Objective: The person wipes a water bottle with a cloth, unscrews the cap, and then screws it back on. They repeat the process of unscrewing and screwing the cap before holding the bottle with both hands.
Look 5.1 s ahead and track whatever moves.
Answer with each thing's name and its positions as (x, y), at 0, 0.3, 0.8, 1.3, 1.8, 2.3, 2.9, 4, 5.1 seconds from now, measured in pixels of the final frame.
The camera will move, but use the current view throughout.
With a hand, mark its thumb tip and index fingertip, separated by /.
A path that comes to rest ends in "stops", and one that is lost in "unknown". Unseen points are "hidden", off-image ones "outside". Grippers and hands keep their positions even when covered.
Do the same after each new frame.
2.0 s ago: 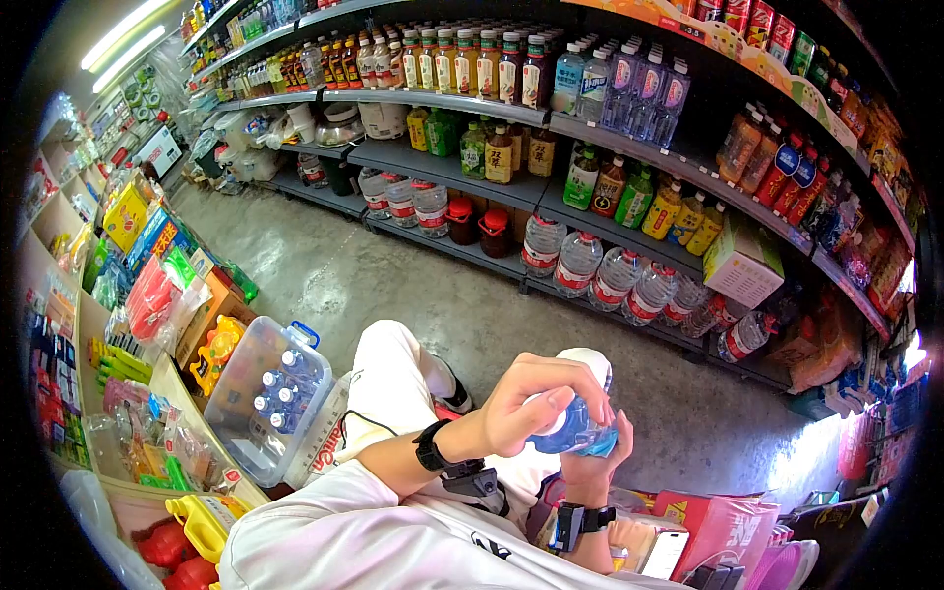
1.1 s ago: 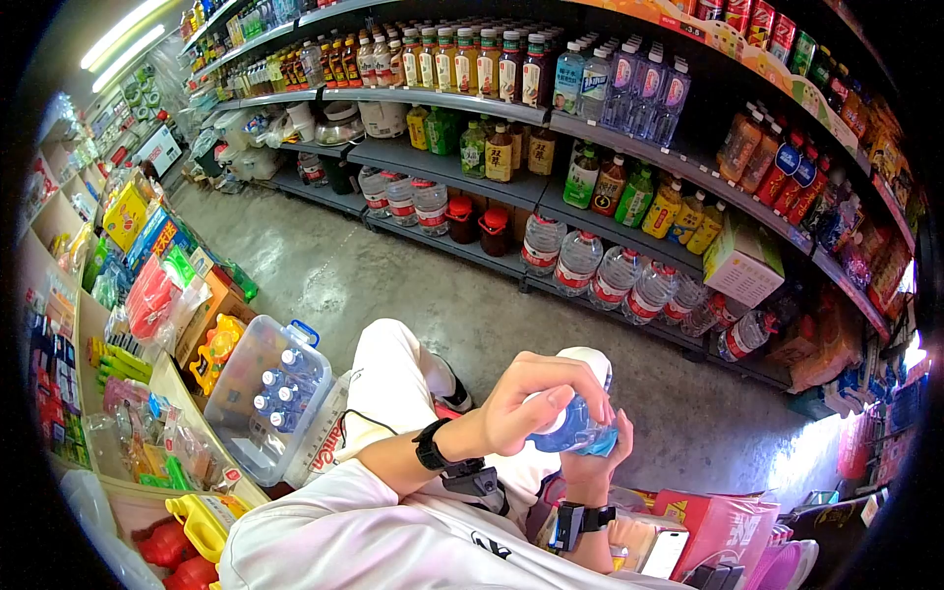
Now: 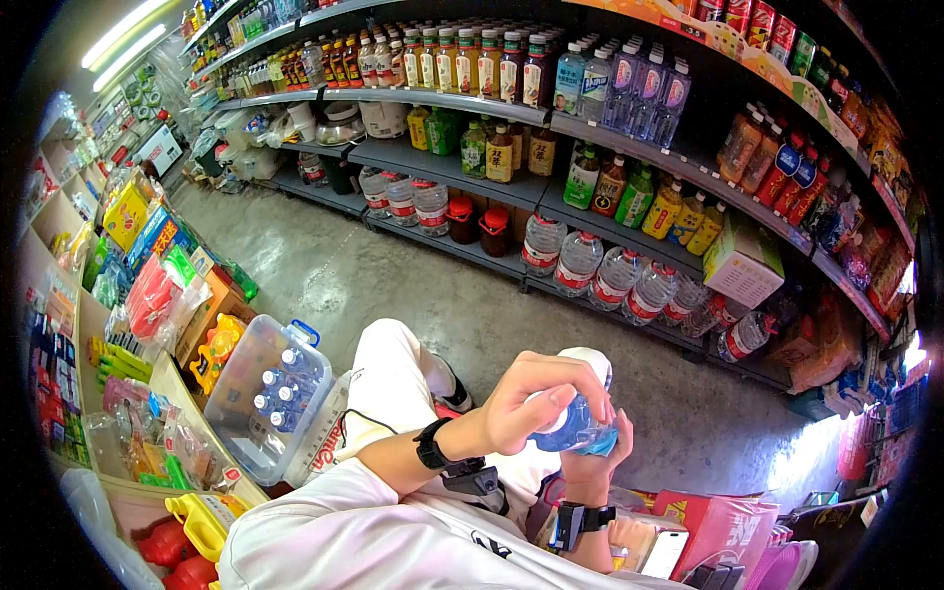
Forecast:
clear blue water bottle with white cap: (575, 423) (574, 424) (573, 425) (570, 423) (573, 428) (562, 434) (561, 454) stops
left hand: (571, 388)/(589, 414) (568, 390)/(587, 415) (567, 388)/(588, 415) (568, 392)/(588, 418) (568, 407)/(592, 426) (558, 438)/(581, 443) (508, 525)/(540, 517) (505, 509)/(541, 511) (502, 506)/(536, 507)
right hand: (586, 416)/(610, 400) (613, 413)/(613, 387) (613, 410)/(607, 391) (560, 419)/(622, 419) (578, 427)/(613, 408) (606, 425)/(587, 400) (610, 418)/(568, 410) (614, 416)/(576, 410) (611, 416)/(576, 409)

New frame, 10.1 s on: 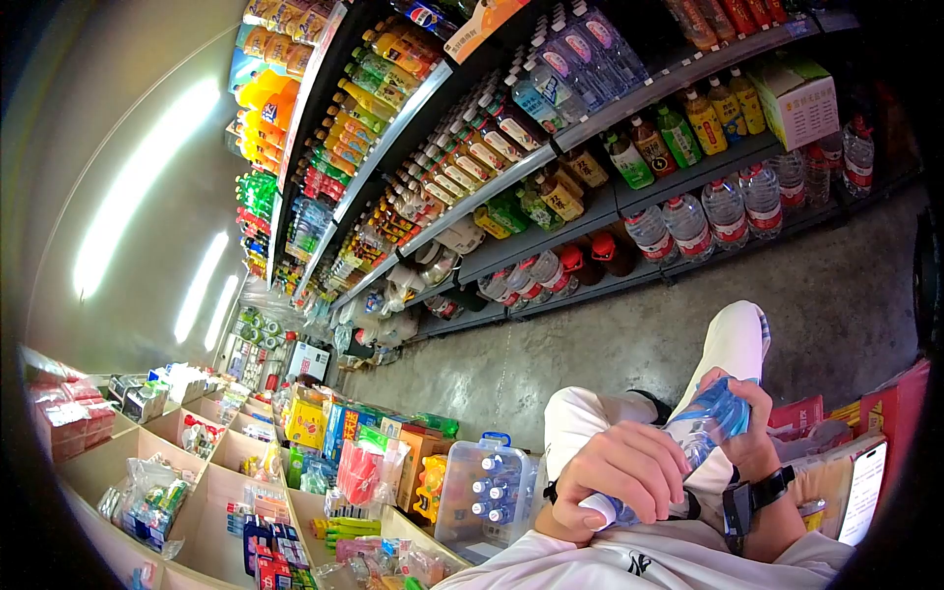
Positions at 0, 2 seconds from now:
right hand: (737, 376)/(706, 390) (725, 393)/(713, 385)

